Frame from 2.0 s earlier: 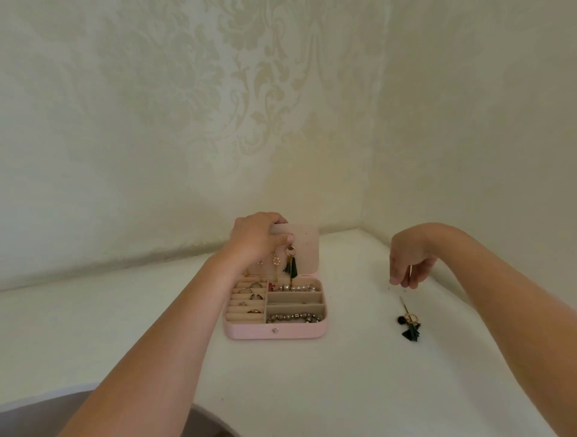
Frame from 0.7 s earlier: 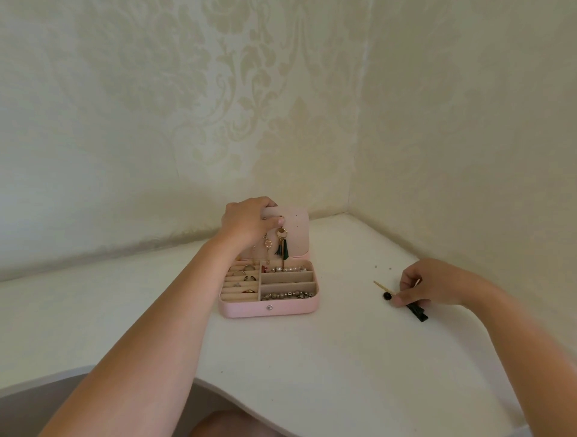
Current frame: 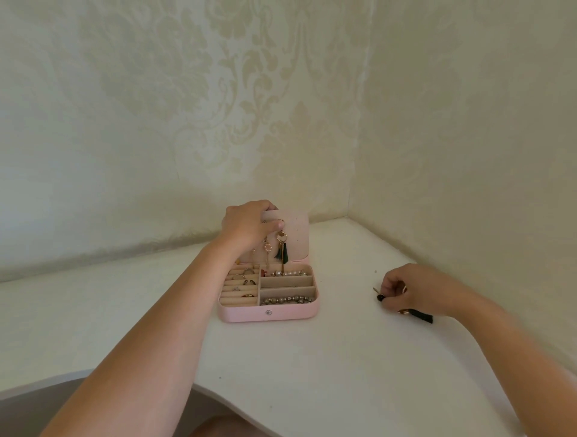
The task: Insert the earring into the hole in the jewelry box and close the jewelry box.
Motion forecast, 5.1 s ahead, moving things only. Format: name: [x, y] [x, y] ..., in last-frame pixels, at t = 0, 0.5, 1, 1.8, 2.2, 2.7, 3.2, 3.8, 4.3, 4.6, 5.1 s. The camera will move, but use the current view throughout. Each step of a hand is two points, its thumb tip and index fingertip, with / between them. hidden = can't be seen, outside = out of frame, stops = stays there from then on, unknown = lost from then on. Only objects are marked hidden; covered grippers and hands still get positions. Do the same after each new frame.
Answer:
green tassel earring: [408, 311] [327, 240] [303, 242] stops
left hand: [282, 219]/[276, 213] [284, 220]/[282, 213] [287, 221]/[292, 208] [299, 226]/[297, 212] [300, 223]/[296, 212] [299, 221]/[298, 215] [300, 220]/[301, 216] [298, 221]/[300, 216] stops
right hand: [384, 305]/[387, 303] [328, 237]/[319, 231] [295, 227]/[292, 221] [297, 228]/[295, 221] [301, 229]/[298, 224] [304, 227]/[309, 234] [375, 270]/[382, 267] [365, 255]/[367, 254] [301, 211]/[296, 214] [301, 219]/[286, 225] [301, 225]/[281, 226]

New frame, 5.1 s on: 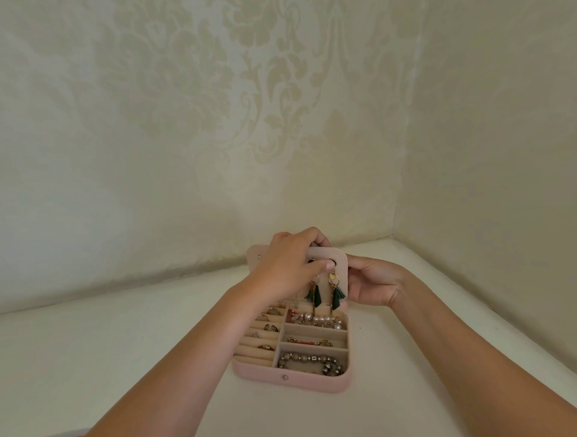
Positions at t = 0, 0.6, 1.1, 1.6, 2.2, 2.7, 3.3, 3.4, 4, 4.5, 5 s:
green tassel earring: [335, 287] [335, 288] [335, 290] [336, 291] [339, 294] [324, 303] stops
green tassel earring: [314, 289] [314, 289] [314, 289] [314, 289] [314, 289] [314, 289] [314, 289] [314, 289] [314, 289] [308, 320] [308, 321]
left hand: [334, 262]/[331, 251] [334, 261]/[331, 251] [335, 263]/[333, 251] [337, 266]/[335, 253] [334, 268]/[329, 248] [332, 261]/[327, 233] [313, 272]/[306, 257] [312, 272]/[305, 258] [308, 265]/[307, 263] [306, 254]/[312, 253] [304, 250]/[314, 250]
right hand: [334, 266]/[311, 261] [332, 264]/[310, 263] [330, 264]/[306, 261] [338, 266]/[326, 268] [323, 272]/[318, 277] [343, 282]/[342, 276] [333, 311]/[340, 294] [358, 314]/[347, 295] [370, 310]/[378, 305] [295, 333]/[300, 312] [286, 328]/[297, 310]

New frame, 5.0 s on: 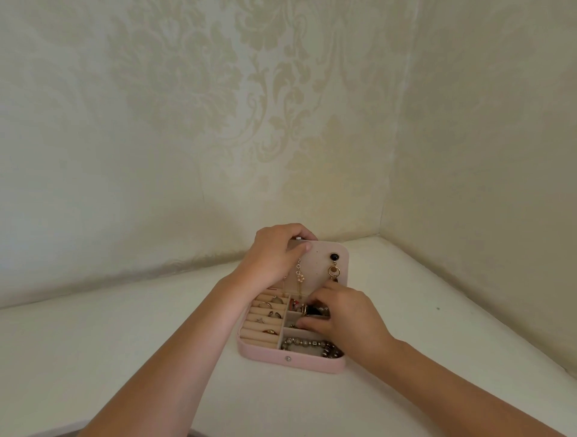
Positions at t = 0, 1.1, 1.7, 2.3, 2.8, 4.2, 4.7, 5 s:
green tassel earring: [311, 309] [331, 276] [332, 264] [322, 292] [316, 278] stops
left hand: [308, 243]/[318, 244] [297, 248]/[321, 255] [325, 252]/[321, 249] [321, 267]/[318, 267] [319, 255]/[316, 255] [319, 250]/[315, 247] [324, 249]/[317, 231] [323, 248]/[321, 234]
right hand: [293, 315]/[301, 299] [327, 264]/[328, 272] [329, 258]/[333, 259] [314, 279]/[308, 284] [342, 266]/[344, 266] [341, 253]/[337, 235] [342, 253]/[337, 236] [414, 279]/[420, 269]

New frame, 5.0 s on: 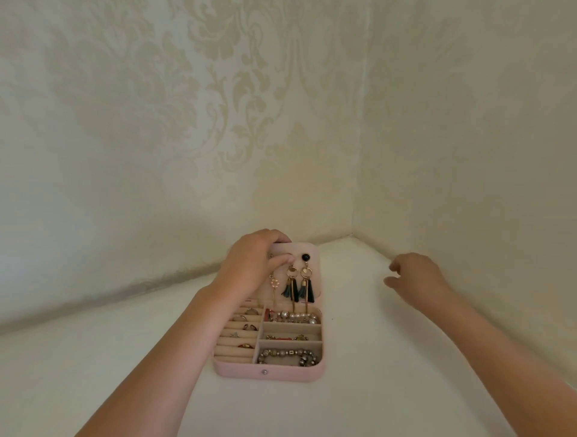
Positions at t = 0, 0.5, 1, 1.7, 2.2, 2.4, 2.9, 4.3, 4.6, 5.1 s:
green tassel earring: [291, 281] [290, 284] [288, 283] [285, 275] [288, 267] [290, 267] [289, 267] [287, 267] [281, 269] [281, 269]
left hand: [294, 255]/[291, 241] [294, 259]/[290, 247] [293, 261]/[289, 251] [292, 263]/[287, 253] [293, 264]/[288, 249] [293, 263]/[288, 249] [291, 264]/[288, 250] [291, 254]/[287, 242] [282, 239]/[277, 229] [237, 252]/[233, 281]
right hand: [385, 278]/[391, 267] [406, 310]/[410, 304] [405, 300]/[411, 304] [297, 248]/[297, 239] [296, 258]/[292, 250] [293, 257]/[291, 250] [288, 263]/[274, 261] [303, 223]/[296, 240] [307, 241]/[305, 237] [309, 249]/[307, 246]

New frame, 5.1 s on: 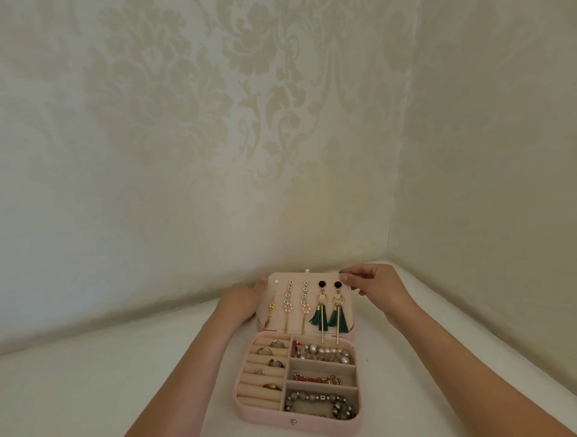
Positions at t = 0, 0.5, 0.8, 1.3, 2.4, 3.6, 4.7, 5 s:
pink jewelry box: [300, 351] [300, 358] [300, 355] [298, 356] [296, 349] [292, 328] stops
left hand: [263, 274]/[258, 306] [272, 272]/[266, 302] [277, 275]/[275, 297] [283, 279]/[290, 293] [254, 278]/[260, 282] [244, 261]/[260, 265] [285, 343]/[267, 301] [286, 347]/[267, 306]
right hand: [340, 275]/[339, 272] [343, 292]/[341, 290] [344, 294]/[341, 292] [337, 282]/[328, 283] [337, 424]/[351, 400] [317, 362]/[316, 306] [296, 328]/[302, 285] [301, 328]/[287, 292]

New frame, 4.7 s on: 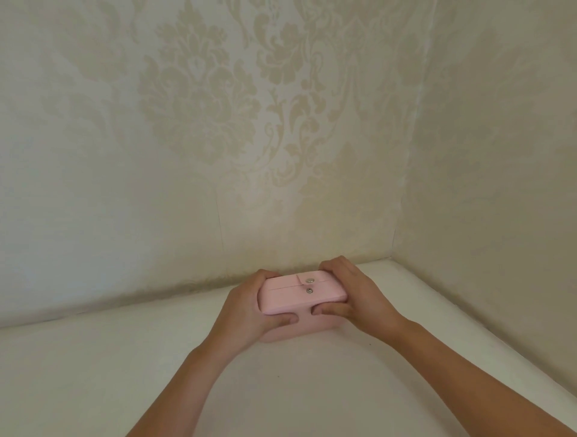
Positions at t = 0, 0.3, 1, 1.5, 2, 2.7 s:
pink jewelry box: [302, 305] [303, 307] [303, 309] [302, 309] [279, 287] [274, 287]
left hand: [299, 321]/[284, 283] [299, 325]/[284, 288] [300, 328]/[285, 291] [294, 326]/[285, 289] [271, 311]/[267, 281] [261, 298]/[258, 278]
right hand: [310, 308]/[315, 272] [314, 307]/[303, 275] [319, 304]/[306, 281] [319, 311]/[314, 276] [302, 302]/[304, 275] [304, 299]/[315, 303]

